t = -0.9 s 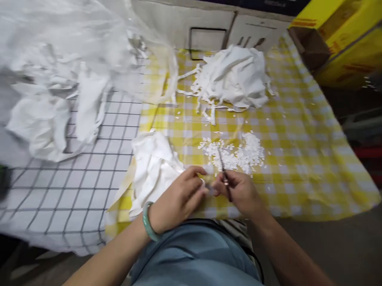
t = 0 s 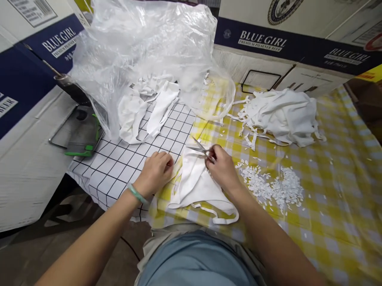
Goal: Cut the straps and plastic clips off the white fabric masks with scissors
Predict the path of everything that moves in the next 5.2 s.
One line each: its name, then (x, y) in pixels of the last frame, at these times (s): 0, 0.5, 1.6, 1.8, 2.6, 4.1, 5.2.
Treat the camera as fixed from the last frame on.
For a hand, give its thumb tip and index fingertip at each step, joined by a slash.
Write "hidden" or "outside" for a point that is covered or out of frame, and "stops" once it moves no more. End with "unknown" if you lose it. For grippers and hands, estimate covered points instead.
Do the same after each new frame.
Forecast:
metal scissors: (205, 152) (235, 174) (194, 158) (199, 156) (234, 195) (263, 208) (353, 99)
white fabric mask with straps: (197, 181) (202, 180) (194, 182) (197, 180) (196, 172) (212, 180) (310, 100)
left hand: (171, 165)/(171, 167) (170, 183)/(179, 185) (168, 182)/(173, 193) (168, 179)/(175, 188) (226, 181)/(227, 197) (261, 195)/(254, 212) (317, 98)/(308, 93)
right hand: (207, 158)/(208, 156) (226, 180)/(229, 175) (186, 169)/(192, 164) (180, 170)/(189, 165) (221, 210)/(241, 208) (253, 211)/(268, 226) (329, 103)/(337, 104)

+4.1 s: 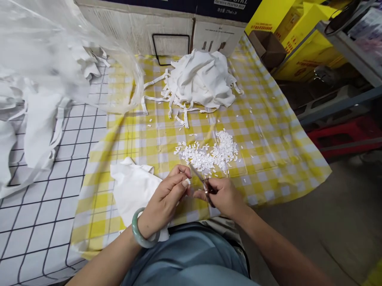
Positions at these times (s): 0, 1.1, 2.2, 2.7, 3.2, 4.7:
metal scissors: (204, 184) (229, 43) (162, 175) (166, 167) (132, 182) (171, 188)
white fabric mask with straps: (134, 191) (194, 58) hidden hidden hidden hidden
white fabric mask with straps: (41, 127) (41, 127) (140, 199) (154, 195) (143, 183) (115, 200)
left hand: (188, 180)/(188, 199) (194, 50)/(191, 47) (70, 197)/(84, 193) (135, 163)/(139, 163) (108, 213)/(116, 213) (148, 184)/(157, 195)
right hand: (194, 194)/(212, 198) (213, 54)/(221, 55) (144, 188)/(159, 172) (152, 182)/(166, 166) (135, 190)/(128, 179) (163, 205)/(183, 197)

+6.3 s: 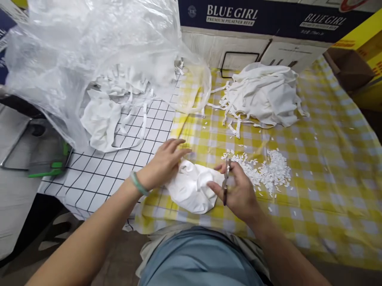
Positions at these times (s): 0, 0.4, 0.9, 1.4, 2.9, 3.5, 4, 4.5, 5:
metal scissors: (226, 179) (222, 202) (219, 186) (201, 190) (176, 160) (217, 189) (216, 190) (220, 189) (261, 189)
white fabric mask with straps: (192, 187) (186, 194) (187, 194) (178, 195) (166, 198) (161, 185) (163, 184) (168, 185) (186, 184)
left hand: (176, 160)/(188, 155) (150, 131)/(147, 132) (170, 163)/(172, 166) (159, 158)/(155, 162) (158, 168)/(168, 183) (203, 178)/(210, 190) (204, 182)/(206, 196) (212, 181)/(216, 193) (235, 179)/(236, 192)
right hand: (208, 181)/(218, 172) (218, 201)/(219, 199) (206, 184)/(213, 181) (194, 192)/(198, 183) (159, 175)/(169, 175) (206, 205)/(226, 202) (208, 203)/(225, 201) (211, 202)/(229, 203) (247, 196)/(260, 204)

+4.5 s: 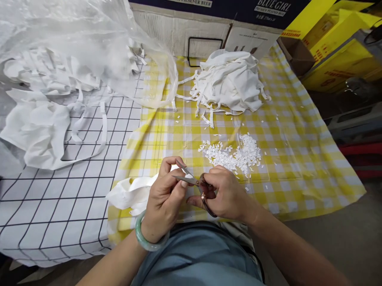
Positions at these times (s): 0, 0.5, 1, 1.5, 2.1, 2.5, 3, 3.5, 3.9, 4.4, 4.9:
metal scissors: (198, 184) (237, 174) (180, 163) (222, 111) (186, 138) (171, 156) (174, 163) (139, 150) (130, 166) (133, 138) (189, 169)
white fabric mask with straps: (133, 195) (157, 188) (169, 158) (240, 54) hidden hidden hidden hidden hidden hidden hidden
white fabric mask with straps: (37, 130) (37, 130) (37, 130) (37, 130) (40, 129) (82, 158) (99, 153) (99, 152) (95, 163) (123, 169) (127, 172)
left hand: (186, 179)/(191, 190) (210, 170)/(212, 183) (163, 159)/(169, 160) (233, 110)/(237, 102) (75, 112)/(75, 119) (195, 210)/(200, 218) (156, 183)/(148, 189) (157, 187)/(148, 188) (115, 198)/(119, 198) (120, 204)/(135, 210) (165, 174)/(176, 183)
right hand: (189, 198)/(208, 195) (225, 184)/(237, 189) (184, 166)/(181, 159) (221, 126)/(218, 127) (172, 147)/(185, 141) (151, 182)/(166, 170) (157, 185)/(172, 169) (141, 165)/(142, 154) (123, 191)/(132, 171) (114, 181)/(132, 155) (183, 189)/(196, 179)

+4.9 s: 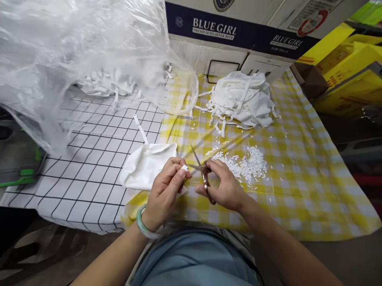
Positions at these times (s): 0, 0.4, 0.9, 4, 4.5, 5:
metal scissors: (202, 170) (206, 167) (210, 181) hidden (196, 159) (147, 132)
white fabric mask with straps: (148, 165) (167, 157) (171, 155) (150, 160) (92, 142) (79, 183)
left hand: (185, 169)/(192, 179) (191, 166)/(201, 177) (200, 169)/(201, 182) (131, 138)/(141, 132) (83, 120)/(79, 124) outside
right hand: (196, 187)/(207, 180) (186, 177)/(196, 175) (203, 196)/(220, 190) unknown

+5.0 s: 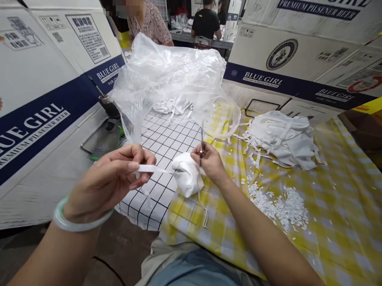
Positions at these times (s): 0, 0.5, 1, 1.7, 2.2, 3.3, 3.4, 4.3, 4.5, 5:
metal scissors: (202, 148) (198, 166) (210, 165) (243, 209) (243, 210) (245, 211) (248, 213) (185, 169) (222, 143) (295, 112)
white fabric mask with straps: (188, 173) (185, 169) (191, 172) (204, 183) (208, 183) (213, 183) (213, 184) (176, 174) (198, 145) (277, 121)
yellow checkered tablecloth: (275, 191) (275, 191) (275, 191) (275, 191) (275, 191) (275, 191) (275, 191) (275, 191) (279, 188) (296, 178)
left hand: (145, 162)/(139, 163) (168, 190)/(175, 189) (197, 191)/(200, 200) (232, 194)/(238, 205) (235, 198)/(239, 208) (242, 199)/(245, 211) (245, 200)/(248, 211) (180, 176)/(179, 163) (196, 133)/(195, 127) (283, 110)/(278, 106)
right hand: (186, 156)/(194, 153) (188, 174)/(195, 169) (200, 177)/(203, 171) (232, 223)/(250, 223) (236, 223)/(252, 223) (238, 219)/(256, 229) (240, 220)/(259, 232) (190, 178)/(192, 171) (223, 152)/(226, 149) (285, 115)/(286, 116)

